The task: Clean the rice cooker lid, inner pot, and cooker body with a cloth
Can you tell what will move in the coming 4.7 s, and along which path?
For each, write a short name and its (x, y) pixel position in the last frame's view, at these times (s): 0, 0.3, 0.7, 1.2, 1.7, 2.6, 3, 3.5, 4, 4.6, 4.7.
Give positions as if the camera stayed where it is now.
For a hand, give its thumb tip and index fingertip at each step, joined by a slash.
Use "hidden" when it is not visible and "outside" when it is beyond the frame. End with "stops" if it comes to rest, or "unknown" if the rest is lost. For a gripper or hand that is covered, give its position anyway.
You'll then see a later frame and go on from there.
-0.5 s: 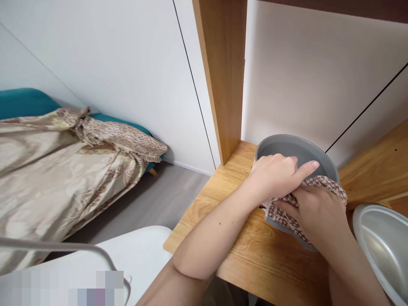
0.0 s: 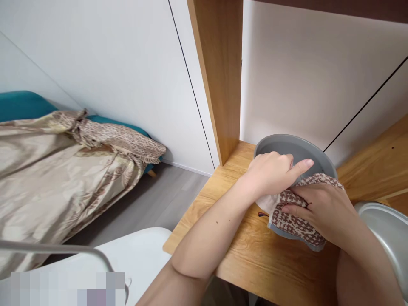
brown and white patterned cloth: (304, 212) (304, 212) (305, 210) (306, 210) (306, 208) (305, 209) (308, 204) (309, 203) (299, 204) (290, 204) (292, 202)
left hand: (312, 160)/(287, 178) (311, 159)/(287, 177) (313, 161)/(288, 176) (312, 163)/(287, 176) (311, 163)/(286, 175) (298, 167)/(296, 170) (302, 163)/(286, 172) (303, 161)/(289, 172) (301, 160)/(288, 171) (293, 160)/(283, 170) (294, 161)/(282, 170)
right hand: (284, 202)/(293, 203) (285, 203)/(291, 202) (284, 199)/(295, 202) (285, 203)/(294, 203) (292, 203)/(297, 206) (291, 203)/(293, 204) (303, 202)/(293, 199) (304, 199)/(298, 204) (295, 198)/(293, 206) (282, 194)/(286, 201) (285, 196)/(289, 203)

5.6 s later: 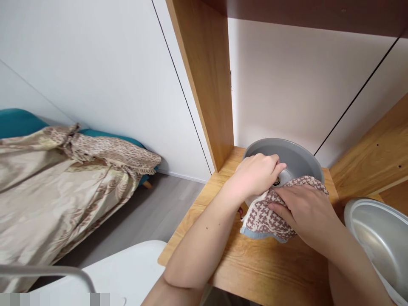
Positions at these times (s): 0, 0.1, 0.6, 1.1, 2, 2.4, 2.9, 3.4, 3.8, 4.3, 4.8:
brown and white patterned cloth: (282, 208) (283, 208) (281, 206) (281, 206) (287, 207) (288, 207) (290, 207) (294, 208) (290, 208) (291, 208) (293, 208)
right hand: (271, 198)/(277, 204) (273, 199)/(280, 205) (266, 196)/(280, 204) (267, 194)/(278, 202) (273, 203)/(285, 206) (274, 203)/(283, 206) (261, 202)/(284, 204) (268, 213)/(290, 208) (262, 204)/(284, 206) (262, 206)/(284, 205) (265, 207)/(287, 207)

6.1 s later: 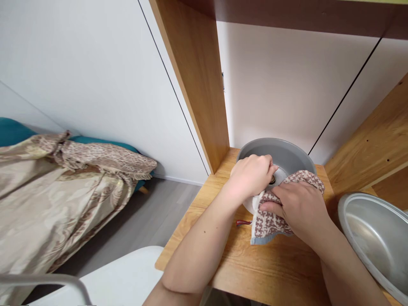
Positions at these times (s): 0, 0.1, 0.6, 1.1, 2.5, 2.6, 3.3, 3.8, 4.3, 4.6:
right hand: (257, 199)/(277, 202) (258, 203)/(280, 203) (258, 202)/(275, 202) (259, 202)/(280, 203) (260, 204)/(281, 203) (258, 201)/(279, 202) (260, 207)/(282, 204) (255, 202)/(277, 203) (253, 204)/(277, 204) (258, 208)/(279, 203)

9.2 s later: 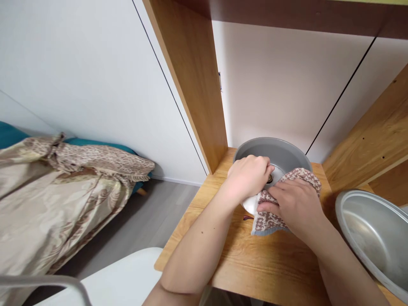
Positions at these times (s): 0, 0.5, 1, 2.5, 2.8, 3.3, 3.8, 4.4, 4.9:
right hand: (253, 203)/(274, 203) (255, 199)/(275, 203) (261, 209)/(276, 203) (257, 204)/(275, 201) (256, 203)/(276, 202) (264, 205)/(280, 205) (264, 209)/(277, 202) (263, 208)/(278, 201) (263, 205)/(279, 202)

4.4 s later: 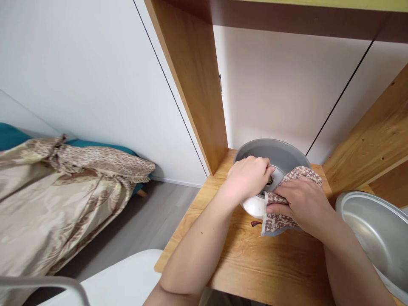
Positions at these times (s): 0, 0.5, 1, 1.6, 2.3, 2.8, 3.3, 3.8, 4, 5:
right hand: (263, 209)/(278, 202) (263, 206)/(279, 203) (257, 201)/(276, 204) (255, 203)/(275, 203) (259, 206)/(277, 202) (258, 202)/(275, 202) (262, 206)/(277, 203) (255, 198)/(272, 202) (259, 203)/(276, 202) (260, 205)/(276, 201)

